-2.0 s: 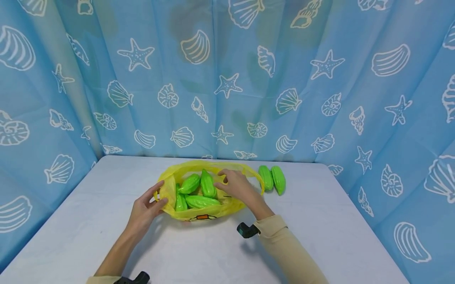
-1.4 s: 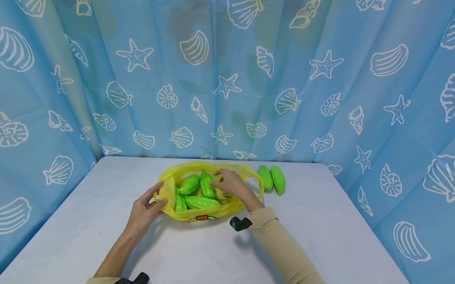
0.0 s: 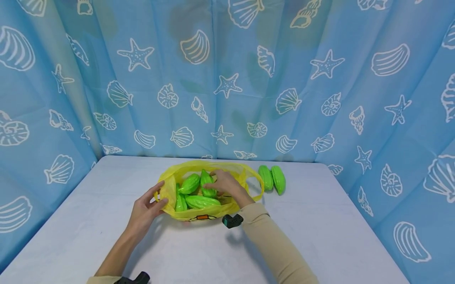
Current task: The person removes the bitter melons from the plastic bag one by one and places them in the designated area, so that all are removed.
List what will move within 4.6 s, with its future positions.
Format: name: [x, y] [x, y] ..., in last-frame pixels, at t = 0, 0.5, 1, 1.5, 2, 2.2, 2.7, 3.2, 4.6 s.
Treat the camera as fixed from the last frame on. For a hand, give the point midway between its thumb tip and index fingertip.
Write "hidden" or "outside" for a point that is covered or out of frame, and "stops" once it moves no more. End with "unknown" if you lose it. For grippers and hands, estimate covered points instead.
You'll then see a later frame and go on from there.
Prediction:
green bitter melon: [208, 185] [208, 184] [208, 184] [212, 183] [215, 183] [217, 183] [222, 185] [228, 186] [251, 183]
right hand: [211, 178] [211, 179] [212, 178] [215, 175] [218, 176] [220, 176] [225, 179] [231, 181] [255, 178]

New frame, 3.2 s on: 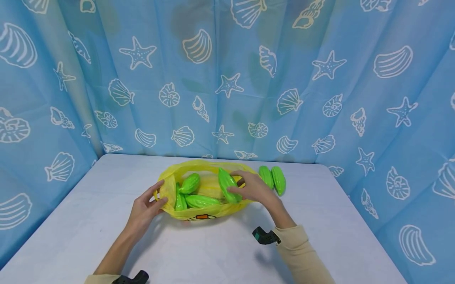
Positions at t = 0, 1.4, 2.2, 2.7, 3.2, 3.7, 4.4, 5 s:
green bitter melon: [228, 186] [252, 183] [265, 178] [272, 175] [280, 175] [286, 174] [291, 175] [292, 179]
right hand: [232, 181] [256, 178] [269, 173] [276, 169] [283, 169] [290, 170] [296, 170] [297, 174]

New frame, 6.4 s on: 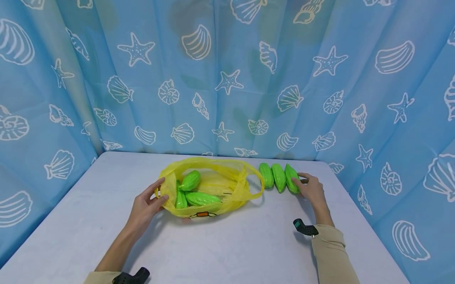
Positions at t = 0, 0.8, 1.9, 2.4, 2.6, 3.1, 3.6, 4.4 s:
right hand: [296, 174] [299, 171] [284, 165] [275, 166] [270, 168] [259, 173] [248, 179] [234, 186]

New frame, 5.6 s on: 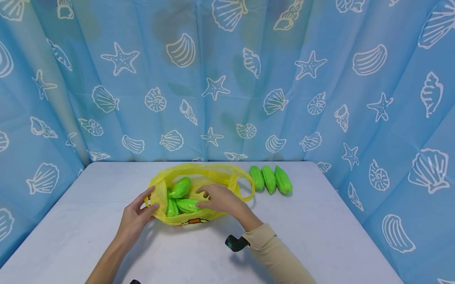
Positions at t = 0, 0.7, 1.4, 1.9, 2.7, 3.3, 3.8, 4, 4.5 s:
green bitter melon: [191, 205] [190, 205] [191, 205] [190, 205] [192, 204] [196, 202] [203, 200] [208, 197] [222, 194]
right hand: [201, 197] [196, 200] [196, 202] [196, 203] [199, 200] [200, 198] [206, 195] [210, 192] [225, 189]

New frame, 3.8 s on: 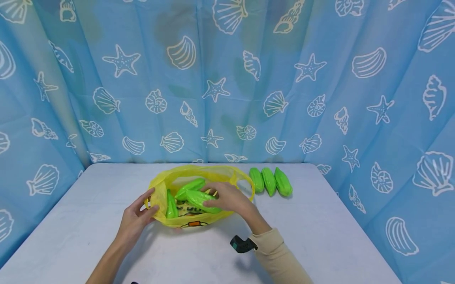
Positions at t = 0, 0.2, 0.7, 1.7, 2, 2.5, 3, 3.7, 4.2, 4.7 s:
green bitter melon: [203, 201] [208, 199] [222, 195] [249, 198] [256, 198] [263, 200] [267, 204] [267, 208] stops
right hand: [206, 196] [210, 193] [225, 191] [250, 192] [257, 192] [263, 193] [267, 196] [268, 201] stops

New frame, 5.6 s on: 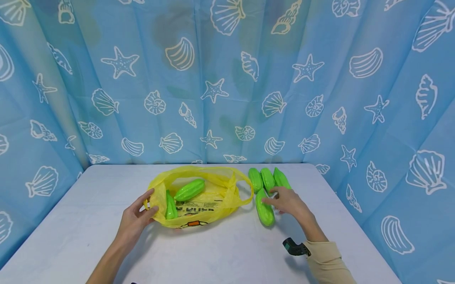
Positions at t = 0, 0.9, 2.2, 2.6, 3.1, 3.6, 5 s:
right hand: [268, 194] [255, 182] [222, 186] [215, 190] [210, 191] [207, 193] [195, 189]

